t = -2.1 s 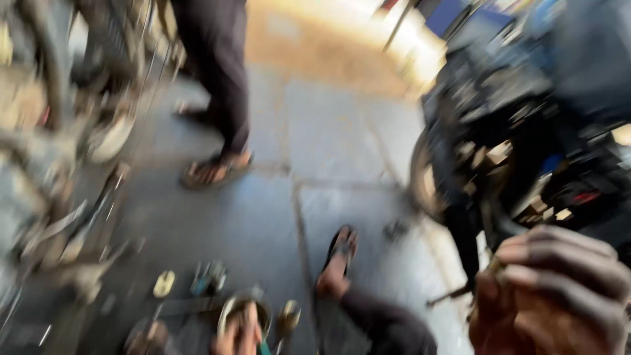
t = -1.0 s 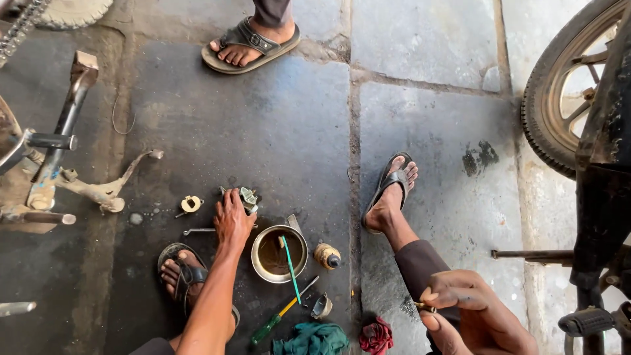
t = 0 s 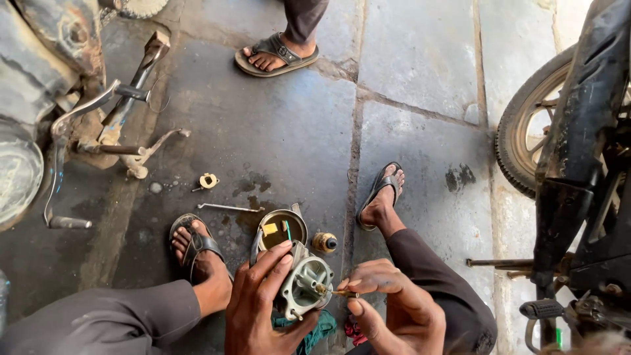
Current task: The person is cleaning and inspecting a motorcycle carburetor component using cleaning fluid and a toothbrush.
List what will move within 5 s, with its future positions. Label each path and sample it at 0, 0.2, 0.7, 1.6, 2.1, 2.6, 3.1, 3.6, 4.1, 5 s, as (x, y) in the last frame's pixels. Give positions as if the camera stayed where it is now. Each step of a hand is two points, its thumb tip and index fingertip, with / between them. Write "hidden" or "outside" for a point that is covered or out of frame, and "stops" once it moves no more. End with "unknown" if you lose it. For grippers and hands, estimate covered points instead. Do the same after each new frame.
silver carburetor body: (306, 282) (271, 296) (227, 295) (189, 289) (190, 285) (202, 278) (214, 274) (218, 272) (220, 272) (230, 270)
small brass carburetor jet: (340, 292) (329, 297) (320, 295) (320, 289) (316, 287) (315, 284) (313, 283) (314, 285) stops
left hand: (317, 307)/(285, 255) (314, 312)/(277, 264) (315, 318)/(275, 269) (301, 301)/(267, 268) (299, 294)/(266, 267) (301, 295)/(268, 265) (302, 294)/(271, 265) (302, 295)/(272, 264) (301, 295)/(272, 264) (307, 295)/(275, 266)
right hand: (351, 300)/(358, 288) (338, 309)/(345, 295) (326, 301)/(331, 288) (318, 294)/(324, 278) (314, 292)/(320, 279) (310, 289)/(319, 272) stops

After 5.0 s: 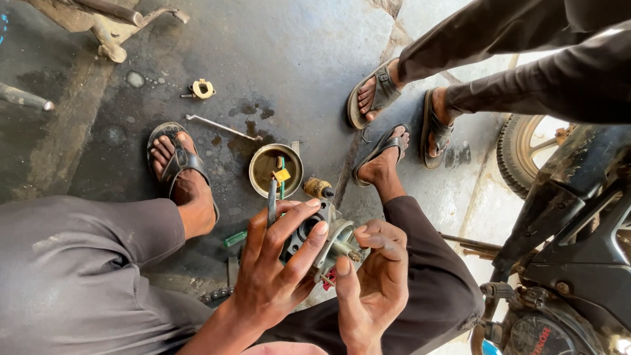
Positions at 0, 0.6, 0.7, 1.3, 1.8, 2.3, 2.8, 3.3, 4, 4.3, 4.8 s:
silver carburetor body: (320, 240) (318, 238) (318, 238) (317, 238) (323, 242) (322, 242) (318, 237) (317, 238) (324, 229) (328, 237) (333, 242)
small brass carburetor jet: (353, 255) (351, 250) (353, 253) (350, 252) (355, 259) (351, 258) (330, 245) (327, 245) (334, 231) (336, 239) (348, 253)
left hand: (332, 259)/(323, 227) (335, 260)/(320, 224) (333, 260)/(320, 225) (337, 266)/(317, 223) (342, 267)/(326, 229) (333, 261)/(321, 225) (341, 268)/(300, 206) (337, 274)/(302, 208) (340, 275)/(319, 204) (345, 281)/(322, 207) (347, 276)/(327, 211)
right hand: (341, 257)/(359, 245) (340, 259)/(359, 251) (339, 257)/(366, 243) (342, 257)/(363, 243) (340, 256)/(365, 247) (343, 266)/(376, 231) (373, 297)/(362, 234) (372, 296)/(354, 234) (367, 276)/(358, 227) (386, 240)/(394, 241) (402, 226)/(399, 231)

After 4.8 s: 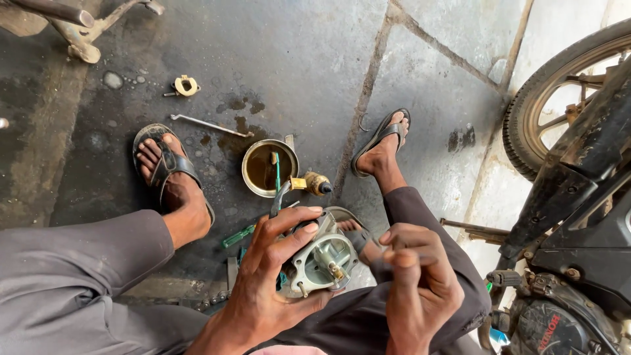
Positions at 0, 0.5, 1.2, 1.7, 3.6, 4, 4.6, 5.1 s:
silver carburetor body: (320, 260) (338, 288) (336, 276) (332, 267) (329, 254) (330, 253) (325, 251) (320, 239)
small brass carburetor jet: (336, 272) (356, 321) (353, 304) (353, 292) (344, 278) (345, 278) (341, 274) (346, 263)
left hand: (336, 293)/(312, 230) (352, 325)/(329, 256) (351, 301)/(330, 248) (350, 296)/(331, 243) (347, 285)/(325, 230) (348, 284)/(324, 230) (345, 282)/(322, 229) (338, 259)/(325, 228)
right hand: (395, 242)/(393, 246) (414, 212)/(412, 193) (407, 210)/(405, 193) (408, 211)/(406, 194) outside outside (435, 303)/(416, 276) (339, 264)/(362, 252)

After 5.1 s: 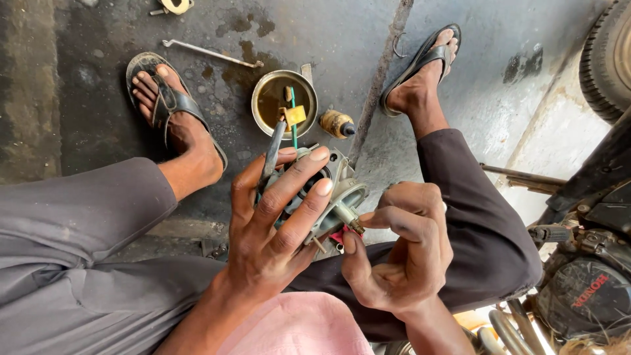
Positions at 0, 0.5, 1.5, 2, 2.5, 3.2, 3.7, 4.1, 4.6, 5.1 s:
silver carburetor body: (323, 197) (322, 193) (323, 192) (324, 191) (325, 189) (324, 186) stops
small brass carburetor jet: (356, 226) (356, 221) (356, 218) (357, 217) (357, 214) (356, 211) stops
left hand: (349, 220)/(327, 186) (352, 216)/(325, 188) (353, 217)/(324, 184) (354, 213)/(327, 181) (351, 210)/(329, 182) (350, 208)/(326, 178) (350, 208)/(324, 174) (353, 211)/(327, 177) (353, 210)/(327, 174) (350, 204)/(324, 174)
right hand: (348, 227)/(377, 214) (346, 219)/(368, 216) (339, 217)/(369, 211) (342, 217)/(367, 210) (344, 212)/(367, 209) (344, 212)/(365, 208) (341, 210)/(364, 203) (341, 211)/(364, 208) (343, 210)/(364, 203) (343, 211)/(368, 200)

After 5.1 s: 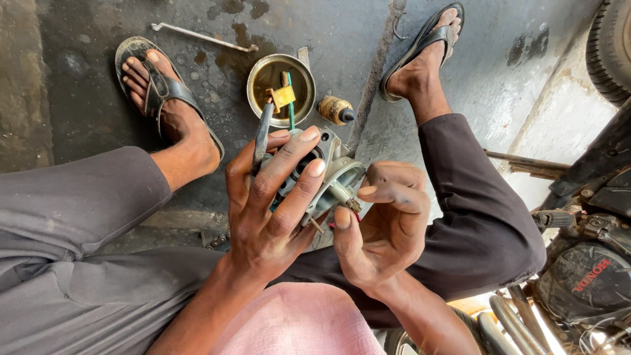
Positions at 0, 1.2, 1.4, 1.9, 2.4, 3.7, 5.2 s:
silver carburetor body: (318, 177) (321, 175) (320, 173) (319, 169) (320, 169) (330, 179) (344, 191)
small brass carburetor jet: (353, 205) (352, 196) (352, 194) (351, 190) (350, 185) (343, 187) (352, 209)
left hand: (349, 199)/(320, 169) (345, 194)/(321, 165) (343, 192)/(320, 162) (345, 190)/(315, 153) (342, 188)/(315, 152) (346, 211)/(321, 154) (360, 225)/(333, 164)
right hand: (341, 207)/(368, 195) (342, 202)/(359, 191) (341, 198)/(356, 193) (340, 194)/(358, 188) (337, 190)/(354, 187) (455, 149)/(465, 127) (433, 146)/(415, 126)

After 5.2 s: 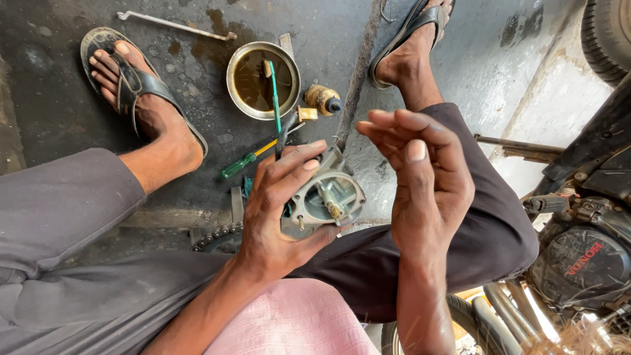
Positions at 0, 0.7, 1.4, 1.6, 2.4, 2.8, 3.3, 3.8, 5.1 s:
silver carburetor body: (326, 192) (316, 181) (301, 179) (303, 183) (301, 181) (295, 174) (287, 172) (292, 176) (311, 183)
small brass carburetor jet: (335, 211) (321, 201) (304, 201) (307, 206) (308, 214) (302, 206) (294, 200) (294, 205) (325, 219)
left hand: (346, 226)/(312, 166) (334, 210)/(295, 155) (325, 207)/(276, 160) (323, 206)/(276, 161) (328, 195)/(274, 178) (317, 187)/(264, 167) (312, 190)/(250, 163) (321, 197)/(257, 162) (333, 197)/(293, 172)
right hand: (419, 144)/(400, 122) (371, 156)/(350, 151) (383, 169)/(366, 172) (347, 296)/(329, 226) (277, 318)/(289, 198) (297, 302)/(272, 198) (361, 266)/(344, 254) (410, 183)/(410, 188) (346, 193)/(352, 186)

